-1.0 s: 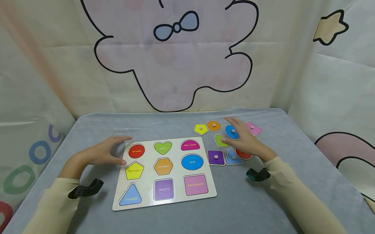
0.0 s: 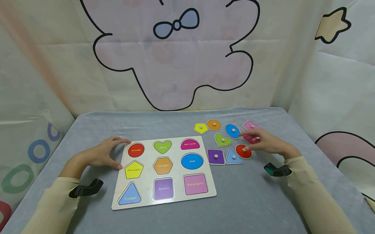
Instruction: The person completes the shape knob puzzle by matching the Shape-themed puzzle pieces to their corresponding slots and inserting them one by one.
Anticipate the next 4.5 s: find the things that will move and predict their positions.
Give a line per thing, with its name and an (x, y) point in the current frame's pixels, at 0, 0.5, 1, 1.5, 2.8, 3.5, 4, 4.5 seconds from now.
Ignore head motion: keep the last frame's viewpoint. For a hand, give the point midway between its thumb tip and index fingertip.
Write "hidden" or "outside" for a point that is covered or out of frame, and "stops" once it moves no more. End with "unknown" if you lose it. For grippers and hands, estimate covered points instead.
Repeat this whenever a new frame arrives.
red circle puzzle piece: (244, 151) (244, 152) (244, 151) (243, 149) (212, 138) (200, 139) (189, 142) (177, 144)
right hand: (245, 143) (249, 151) (248, 152) (248, 149) (216, 138) (204, 139) (192, 142) (181, 143)

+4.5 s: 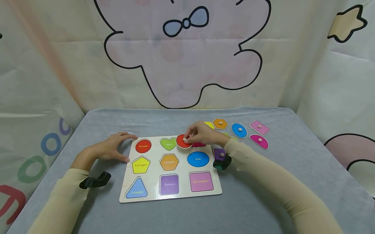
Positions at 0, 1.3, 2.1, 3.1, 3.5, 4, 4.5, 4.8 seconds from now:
red circle puzzle piece: (184, 141) (157, 147) (145, 145) stops
right hand: (187, 141) (159, 147) (147, 145) (144, 147) (143, 144) (149, 141) (162, 139) (168, 138)

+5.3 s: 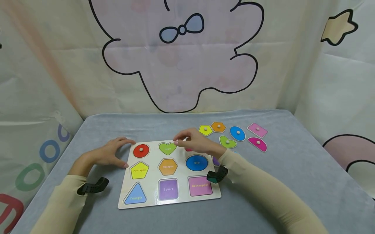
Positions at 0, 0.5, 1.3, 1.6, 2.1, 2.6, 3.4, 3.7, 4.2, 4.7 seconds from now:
green heart puzzle piece: (227, 142) (227, 142) (227, 142) (227, 142) (227, 142) (227, 142) (227, 142) (227, 141) (224, 138) (223, 133)
right hand: (176, 143) (189, 142) (211, 134) (218, 134) (227, 137) (228, 140) (230, 143) (231, 142) (229, 138) (228, 134)

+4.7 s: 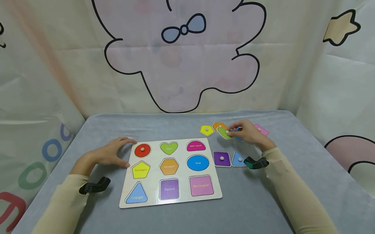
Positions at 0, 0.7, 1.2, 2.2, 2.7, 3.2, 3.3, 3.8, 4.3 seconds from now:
green heart puzzle piece: (224, 133) (208, 131) (194, 133) (178, 139) (171, 141) (170, 144) (169, 144) stops
right hand: (230, 134) (214, 130) (199, 133) (182, 140) (176, 141) (174, 143) (173, 144) (171, 147) (171, 147)

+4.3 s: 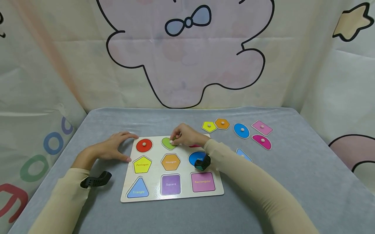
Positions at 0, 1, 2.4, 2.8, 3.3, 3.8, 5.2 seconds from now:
right hand: (173, 144) (173, 145) (191, 135) (202, 136) (224, 133) (244, 129) (265, 141)

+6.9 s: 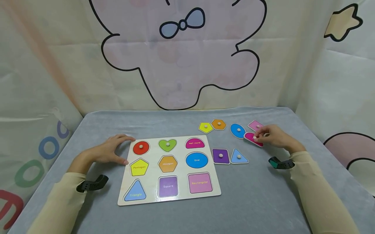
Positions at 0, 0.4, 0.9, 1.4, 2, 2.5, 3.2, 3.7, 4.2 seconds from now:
magenta semicircle puzzle piece: (253, 139) (247, 138) (239, 135) (228, 134) (218, 136) (210, 137) (199, 141) (196, 142) (194, 143)
right hand: (257, 139) (251, 139) (243, 136) (232, 136) (222, 137) (213, 138) (202, 142) (199, 143) (196, 144)

